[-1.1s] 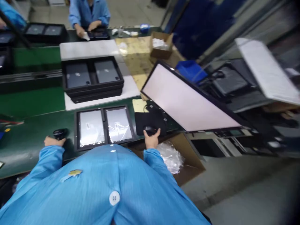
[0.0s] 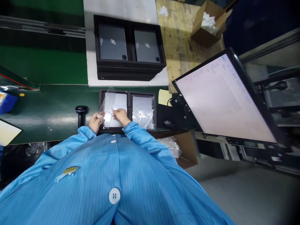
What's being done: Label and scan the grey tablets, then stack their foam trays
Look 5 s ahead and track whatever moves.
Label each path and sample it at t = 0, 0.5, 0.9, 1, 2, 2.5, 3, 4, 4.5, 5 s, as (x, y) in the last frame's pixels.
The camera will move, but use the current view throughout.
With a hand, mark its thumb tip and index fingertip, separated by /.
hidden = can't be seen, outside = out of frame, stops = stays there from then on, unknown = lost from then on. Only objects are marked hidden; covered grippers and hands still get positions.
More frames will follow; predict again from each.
grey tablet: (115, 109) (115, 109) (115, 109) (115, 109) (113, 101) (112, 105) (111, 110) stops
clear plastic bag: (108, 105) (60, 93) (64, 100) (65, 101) (68, 108) stops
small white barcode label: (112, 109) (112, 107) (112, 107) (112, 107) (120, 111) hidden hidden hidden hidden hidden
left hand: (104, 116)/(100, 117) (40, 96)/(44, 98) (67, 117)/(61, 113) (75, 116)/(66, 116) (119, 113)/(119, 111) (122, 115)/(125, 111) (148, 131)/(145, 121) unknown
right hand: (112, 111)/(113, 113) (113, 110)/(114, 112) (113, 110)/(114, 111) (113, 110)/(114, 111) (119, 112)/(119, 113) (150, 123)/(148, 122) (164, 118)/(161, 120) (158, 118)/(156, 120) (153, 124)/(151, 125) (155, 120)/(154, 123)

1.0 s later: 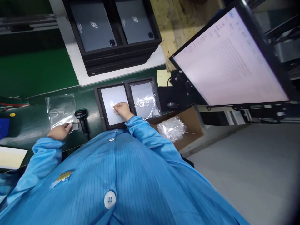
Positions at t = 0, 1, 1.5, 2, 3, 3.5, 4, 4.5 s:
grey tablet: (115, 104) (111, 99) (113, 103) (114, 107) stops
clear plastic bag: (61, 112) (67, 119) stops
clear plastic bag: (145, 101) (145, 101) (145, 101) (143, 104) (150, 107) (147, 105) (150, 107) (148, 99)
small white barcode label: (112, 105) (122, 107) hidden hidden hidden hidden hidden hidden
left hand: (76, 125)/(67, 127) (121, 110)/(121, 108) (124, 111)/(125, 105) (153, 119)/(149, 110) unknown
right hand: (113, 107)/(115, 109) (120, 108)/(121, 109) (155, 111)/(153, 110) (168, 103)/(165, 105) (162, 104)/(160, 106) (158, 112)/(157, 113) (160, 107)/(159, 110) (166, 101)/(164, 105)

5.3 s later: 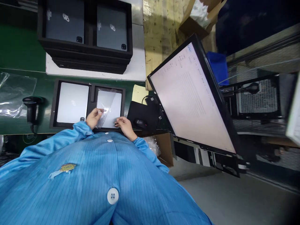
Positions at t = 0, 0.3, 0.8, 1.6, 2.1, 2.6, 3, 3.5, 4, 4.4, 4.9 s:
grey tablet: (109, 109) (109, 109) (109, 109) (109, 109) (109, 109) (109, 109) (109, 109) (106, 107) (102, 104) (107, 109) (111, 33)
clear plastic bag: (108, 109) (103, 106) (67, 103) (8, 98) (8, 95) (6, 101) stops
small white barcode label: hidden (106, 115) (107, 111) (107, 109) (107, 109) (107, 115) (128, 124) (130, 125) (110, 109) hidden hidden
left hand: (103, 112)/(100, 114) (95, 110)/(93, 113) unknown
right hand: (116, 119)/(117, 121) (106, 113)/(107, 115) (106, 113)/(107, 115) (106, 111)/(107, 113) (105, 111)/(107, 113) (108, 117)/(108, 119) (128, 126)/(128, 129) (129, 126)/(129, 129) (109, 111)/(110, 113) (125, 117)/(125, 116) (119, 122)/(120, 122)

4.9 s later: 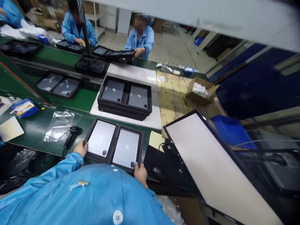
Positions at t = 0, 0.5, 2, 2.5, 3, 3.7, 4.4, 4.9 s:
black foam tray: (114, 144) (114, 143) (129, 94) (130, 95) (130, 95) (129, 95) (128, 90) (128, 90)
black foam tray with bagged tablets: (58, 84) (58, 84) (58, 84) (58, 84) (71, 81) (56, 60) (84, 109) (114, 142)
left hand: (87, 142)/(85, 142) (88, 146)/(87, 145) (105, 91)/(102, 92) unknown
right hand: (137, 163)/(137, 163) (141, 159)/(141, 158) (151, 105)/(151, 108) (150, 104)/(151, 108) (150, 103)/(150, 106) (150, 104)/(150, 106) (133, 127)/(132, 124) (140, 154)/(140, 150)

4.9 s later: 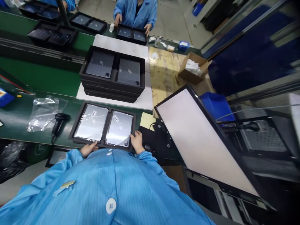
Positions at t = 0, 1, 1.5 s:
black barcode scanner: (59, 122) (79, 117) (88, 115)
right hand: (131, 135)/(131, 132) (139, 133)/(137, 133) (124, 143)/(124, 141)

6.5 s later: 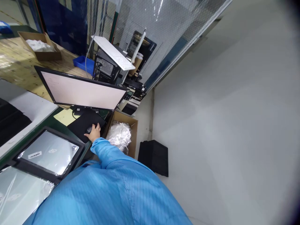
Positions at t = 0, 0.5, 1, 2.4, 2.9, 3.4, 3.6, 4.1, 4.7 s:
black computer mouse: (91, 129) (91, 130) (94, 135) (89, 141) stops
clear plastic bag: (19, 194) (19, 194) (19, 194) outside outside outside outside outside outside
small white barcode label: hidden outside hidden (8, 203) (12, 201) (10, 208) (11, 207) (10, 205) (13, 205)
right hand: (84, 135)/(93, 124) (85, 136)/(93, 125) (88, 140)/(97, 129) (16, 200)/(20, 199) (21, 197)/(22, 199) (19, 205)/(25, 202) (17, 206)/(27, 199) (21, 201)/(26, 199) (17, 207)/(29, 198)

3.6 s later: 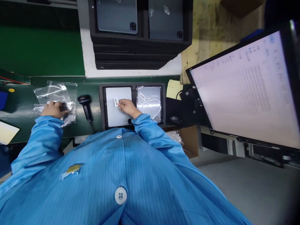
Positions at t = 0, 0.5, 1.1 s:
clear plastic bag: (52, 109) (53, 103) (56, 114)
left hand: (67, 111)/(61, 105) (73, 110)/(61, 107) (71, 124)/(68, 118)

